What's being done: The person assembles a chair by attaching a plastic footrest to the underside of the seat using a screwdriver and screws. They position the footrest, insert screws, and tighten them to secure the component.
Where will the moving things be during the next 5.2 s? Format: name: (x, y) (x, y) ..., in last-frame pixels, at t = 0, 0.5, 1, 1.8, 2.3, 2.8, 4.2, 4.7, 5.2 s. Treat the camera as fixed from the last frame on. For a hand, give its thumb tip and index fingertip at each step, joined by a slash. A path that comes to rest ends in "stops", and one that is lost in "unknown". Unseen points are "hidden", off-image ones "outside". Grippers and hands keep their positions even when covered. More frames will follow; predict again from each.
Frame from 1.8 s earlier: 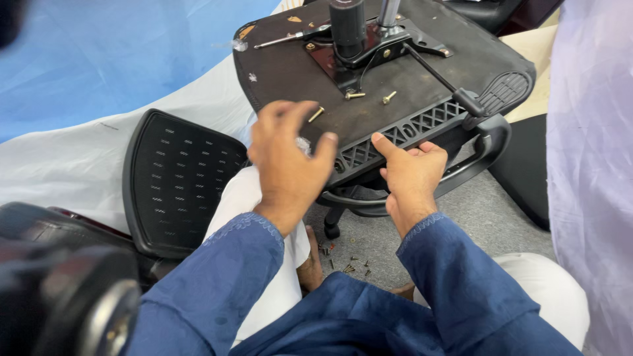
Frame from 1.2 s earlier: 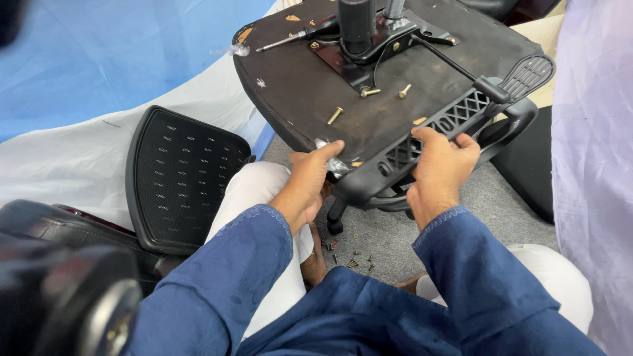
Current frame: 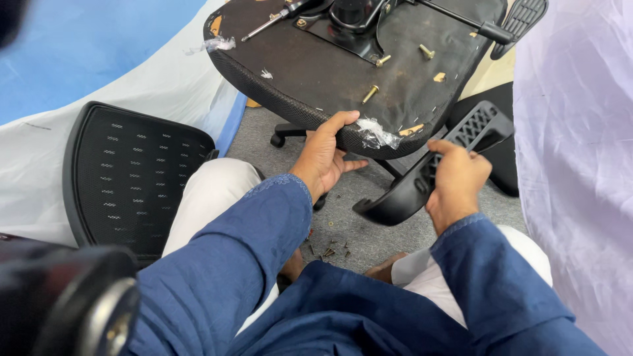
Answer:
black plastic armrest with lattice bar: (440, 161) (422, 180) (389, 187) (286, 134) (215, 133) (204, 163) (217, 146) (244, 161) (244, 161)
black chair seat with tilt mechanism: (356, 54) (359, 51) (358, 60) (358, 60) (358, 60) (358, 60) (358, 60) (366, 38) (368, 48)
left hand: (354, 114)/(348, 119) (366, 140)/(353, 154) (356, 219)/(350, 197) (262, 146)/(273, 114) (215, 150)/(206, 134) (212, 177)/(200, 184) (228, 156)/(210, 150) (289, 73)/(298, 97) (294, 65)/(296, 82)
right hand: (434, 143)/(445, 141) (411, 161)/(421, 162) (375, 166)/(391, 167) (309, 125)/(302, 129) (236, 113)/(236, 124) (218, 172)/(226, 172) (254, 147)/(255, 148) (303, 159)/(298, 145) (327, 164)/(330, 98)

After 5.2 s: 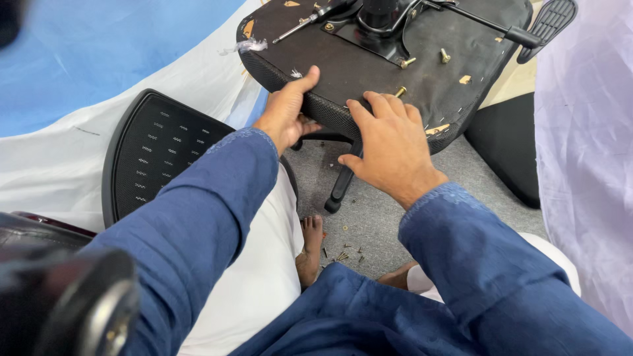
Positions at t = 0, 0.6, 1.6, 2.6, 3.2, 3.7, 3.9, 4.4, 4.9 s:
black chair seat with tilt mechanism: (386, 54) (381, 65) (403, 73) (458, 81) stops
brass screw: (399, 93) (399, 93) (399, 93) (527, 122) hidden hidden hidden hidden hidden
brass screw: (408, 62) (408, 62) (408, 62) (408, 62) (408, 62) (543, 92) hidden hidden hidden
brass screw: (444, 55) (444, 55) (444, 55) (444, 55) (540, 68) hidden hidden hidden hidden
left hand: (314, 68)/(315, 86) (272, 62)/(314, 63) (339, 112)/(370, 125) (388, 131)/(304, 93) (462, 133)/(449, 102) (376, 58)/(376, 51) (366, 73)/(368, 61) (377, 56)/(381, 22) (383, 70)/(383, 61)
right hand: (343, 163)/(350, 99) (354, 132)/(344, 74) (430, 154)/(409, 103) (510, 122)/(522, 104) (551, 69)/(560, 66) (563, 91)/(546, 83) (524, 104)/(535, 92) (501, 118)/(494, 106) (433, 113)/(428, 99)

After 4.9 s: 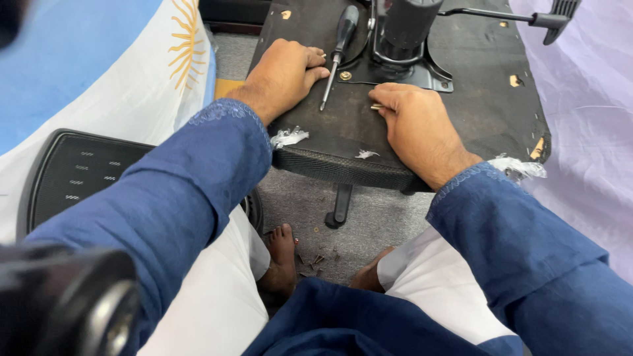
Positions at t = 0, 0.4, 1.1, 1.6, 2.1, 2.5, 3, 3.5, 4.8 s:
black chair seat with tilt mechanism: (396, 74) (396, 74) (396, 74) (396, 74) (396, 74) (396, 74) (398, 86) (395, 82) (375, 87)
handful of brass screws: (320, 56) (310, 79) (307, 92) (364, 108) (372, 111) (378, 106) (369, 141) (370, 147) (373, 152)
left hand: (326, 70)/(325, 61) (306, 90)/(313, 79) (298, 100)/(308, 94) (363, 99)/(366, 85) (378, 115)/(380, 110) (378, 125)/(342, 77) (334, 161)/(296, 106) (329, 170)/(299, 110) (307, 133)/(283, 126)
right hand: (379, 108)/(372, 94) (385, 111)/(386, 95) (383, 106)/(376, 96) (382, 85)/(356, 89) (383, 83)/(359, 87) (393, 75)/(380, 90) (350, 117)/(368, 137) (353, 124)/(369, 140) (361, 129)/(378, 150)

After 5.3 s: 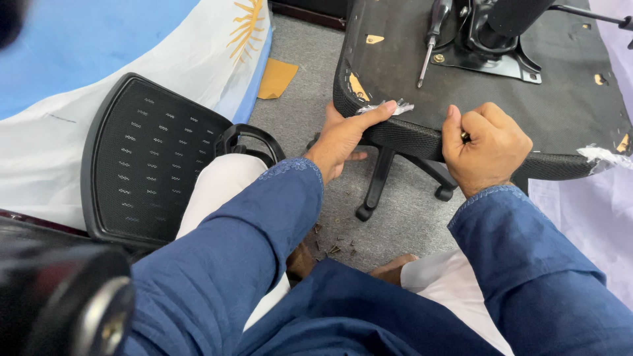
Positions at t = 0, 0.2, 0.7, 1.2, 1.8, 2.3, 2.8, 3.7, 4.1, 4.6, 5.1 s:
black chair seat with tilt mechanism: (485, 67) (484, 68) (486, 69) (488, 68) (486, 66) (485, 65) (482, 68) (459, 101) stops
handful of brass screws: (465, 136) (466, 137) (471, 137) (474, 137) (478, 135) (464, 135) (464, 123) (370, 180) (360, 165) (345, 152) (347, 241)
left hand: (391, 108)/(348, 101) (392, 107)/(348, 101) (392, 106)/(354, 101) (393, 106)/(353, 98) (390, 103)/(345, 95) (392, 101)/(349, 94) (394, 96)/(365, 99) (347, 143)/(354, 157) (346, 148)/(349, 158) (339, 153)/(340, 160) (329, 152)/(327, 159)
right hand: (452, 112)/(462, 136) (453, 111)/(462, 136) (454, 110)/(463, 134) (455, 109)/(464, 132) (445, 102)/(457, 127) (448, 103)/(459, 127) (450, 90)/(458, 121) (365, 159)/(353, 160) (355, 161)/(349, 163) (349, 161)/(342, 164) (342, 161)/(343, 161)

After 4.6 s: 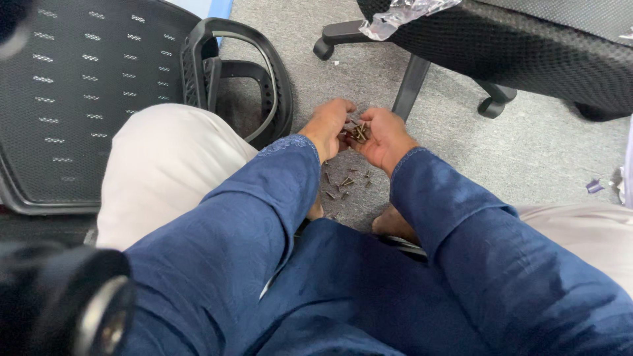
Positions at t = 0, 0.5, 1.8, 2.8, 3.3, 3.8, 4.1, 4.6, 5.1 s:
black chair seat with tilt mechanism: (524, 35) (524, 35) outside outside outside outside outside outside outside
handful of brass screws: (357, 132) (356, 262) stops
left hand: (352, 104)/(353, 112) (338, 101)/(336, 110) outside (374, 18)/(397, 22) (338, 72)/(370, 73) (306, 83)/(361, 87) outside (475, 55)/outside outside/(415, 21)
right hand: (364, 114)/(355, 118) (355, 113)/(356, 111) (454, 109)/outside (478, 103)/outside (453, 156)/(508, 23) (448, 194)/(489, 72) (454, 203)/(483, 85) (435, 220)/(453, 124) (425, 174)/(463, 99)

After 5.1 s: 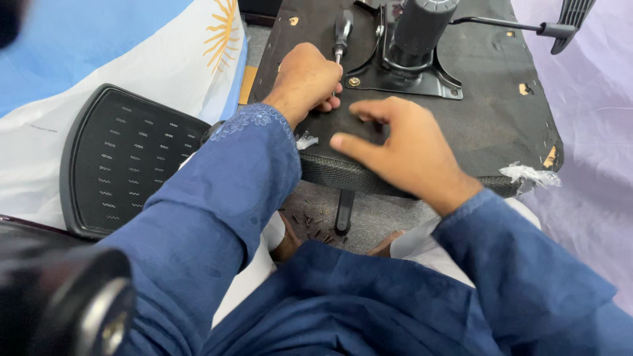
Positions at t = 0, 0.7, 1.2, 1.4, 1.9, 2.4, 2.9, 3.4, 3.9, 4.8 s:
black-handled screwdriver: (338, 53) (344, 15) (358, 19) (366, 22) (367, 22) (384, 27) (381, 25) (376, 28) (360, 40) (350, 36)
left hand: (337, 71)/(337, 85) (366, 53)/(372, 55) (355, 68)/(365, 62) (359, 72)/(367, 65) (368, 74)/(375, 64) (377, 87)/(380, 80) (380, 89)/(384, 75) (368, 69)/(366, 63) (353, 47)/(360, 47) (347, 40)/(348, 35)
right hand: (339, 146)/(356, 115) (374, 73)/(379, 62) (375, 69)/(374, 64) (375, 71)/(374, 65) (372, 73)/(373, 61) (371, 59)/(365, 70) (371, 56)/(369, 67) (371, 59)/(374, 58) (366, 76)/(373, 67) (364, 82)/(370, 74)

